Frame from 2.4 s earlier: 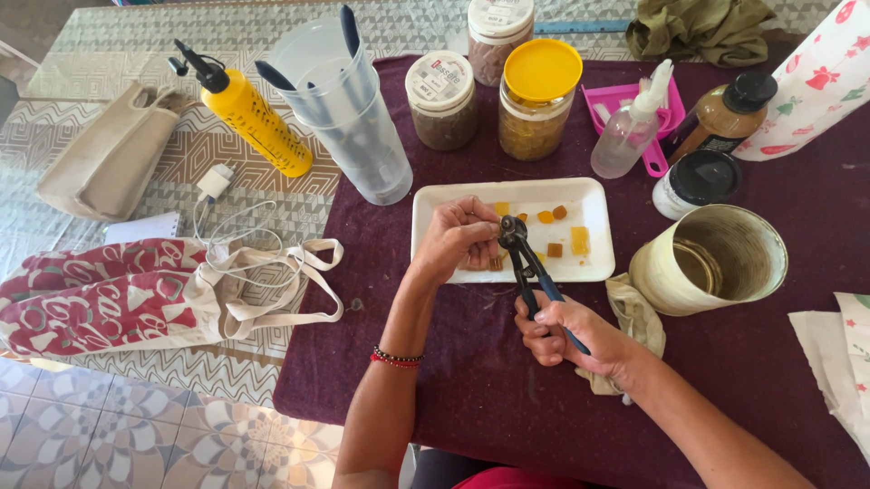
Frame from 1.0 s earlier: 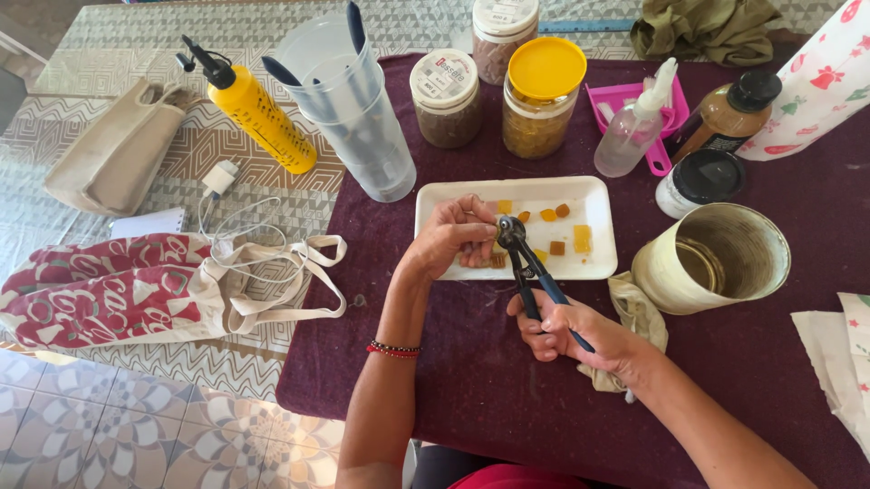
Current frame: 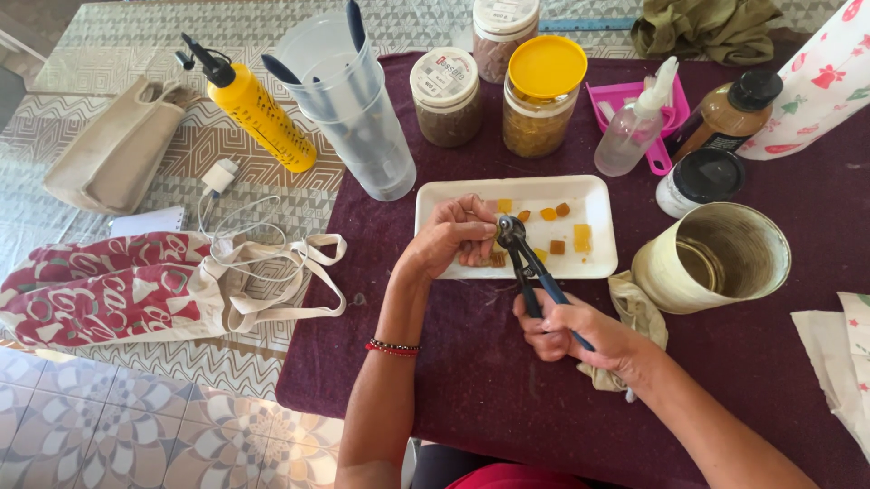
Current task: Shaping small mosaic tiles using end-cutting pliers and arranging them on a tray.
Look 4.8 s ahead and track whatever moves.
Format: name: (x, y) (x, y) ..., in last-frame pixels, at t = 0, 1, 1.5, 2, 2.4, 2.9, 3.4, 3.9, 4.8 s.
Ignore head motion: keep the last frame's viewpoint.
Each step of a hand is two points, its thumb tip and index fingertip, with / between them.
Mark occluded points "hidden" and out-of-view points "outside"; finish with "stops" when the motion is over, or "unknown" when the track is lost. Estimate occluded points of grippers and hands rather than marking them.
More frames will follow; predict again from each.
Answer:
black tile nippers with blue handles: (526, 265) (537, 251) stops
small yellow mosaic tile: (498, 227) (505, 217) (510, 212) stops
left hand: (493, 230)/(495, 220) (489, 207)/(492, 204) (502, 209)/(509, 203) stops

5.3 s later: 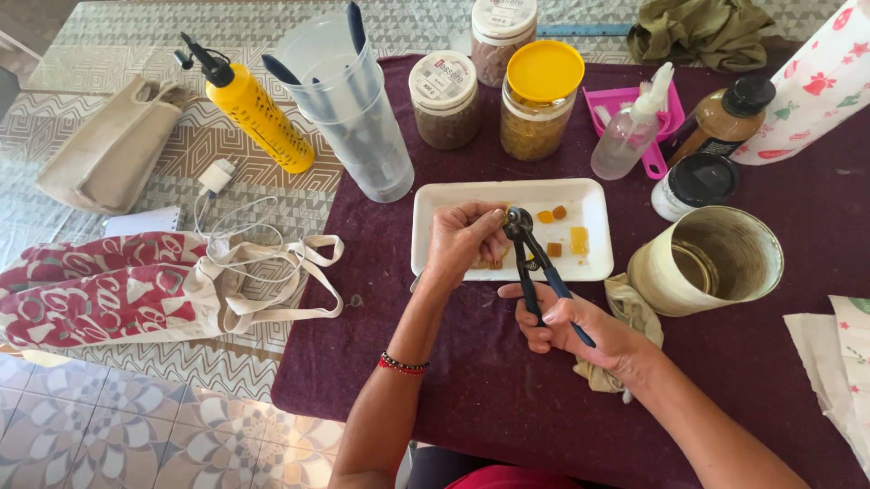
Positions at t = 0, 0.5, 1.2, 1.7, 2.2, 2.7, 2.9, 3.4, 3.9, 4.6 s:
black tile nippers with blue handles: (530, 257) (530, 256) (538, 251) (545, 246) (539, 249) (536, 253) (535, 255) stops
left hand: (502, 212)/(506, 208) (500, 214)/(506, 209) (507, 212)/(514, 203) (497, 209)/(503, 188) (504, 213)/(499, 203) (504, 219)/(500, 208) stops
right hand: (546, 323)/(500, 293) (544, 324)/(504, 298) (539, 316)/(519, 301) (551, 308)/(523, 292) (550, 313)/(522, 295) (548, 321)/(513, 300) (548, 323)/(513, 300) (548, 327)/(509, 300) (550, 331)/(512, 307) (549, 332)/(521, 308)

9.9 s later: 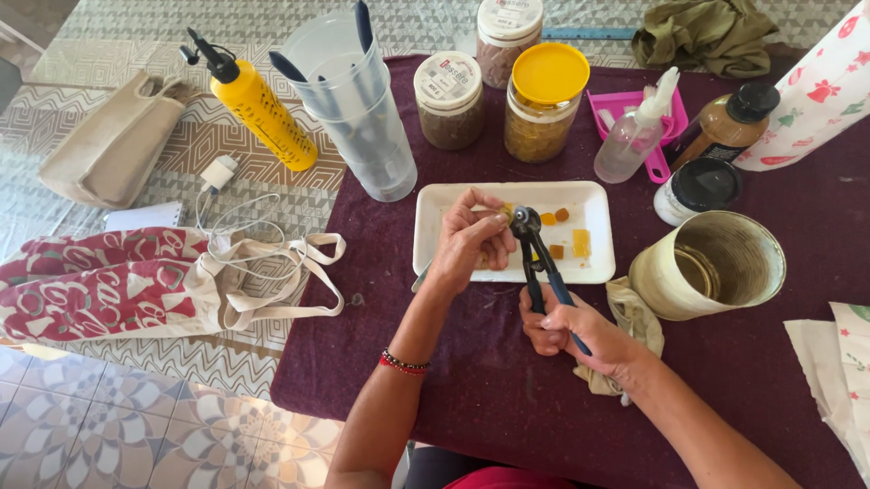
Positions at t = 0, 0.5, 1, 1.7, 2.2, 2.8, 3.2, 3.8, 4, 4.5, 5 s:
black tile nippers with blue handles: (537, 257) (555, 243) (541, 254) (540, 255) (539, 254) (551, 243) (546, 248) (546, 249) (541, 252) stops
left hand: (504, 218)/(499, 204) (504, 207)/(497, 206) (506, 215)/(502, 207) (509, 216)/(506, 210) (507, 216)/(505, 210) (498, 204)/(508, 190) (504, 211)/(495, 189) (507, 210)/(503, 187) (508, 212)/(505, 202) (511, 216)/(510, 206) (510, 217)/(510, 208)
right hand: (542, 327)/(521, 307) (555, 314)/(530, 292) (548, 327)/(525, 303) (546, 330)/(520, 305) (536, 328)/(522, 310) (551, 310)/(532, 291) (548, 316)/(527, 293) (546, 319)/(524, 296) (544, 322)/(522, 298) (545, 325)/(523, 304) (541, 324)/(529, 305)

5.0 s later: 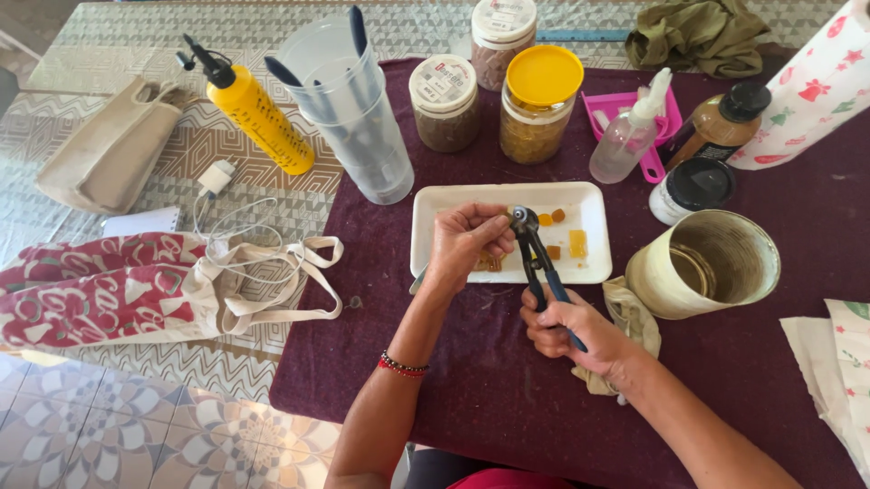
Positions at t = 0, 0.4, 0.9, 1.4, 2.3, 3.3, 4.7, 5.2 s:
right hand: (538, 325)/(526, 306) (541, 320)/(516, 301) (543, 325)/(514, 305) (543, 329)/(517, 309) (543, 316)/(525, 297) (542, 322)/(517, 301) (538, 323)/(508, 302) (531, 316)/(517, 304)

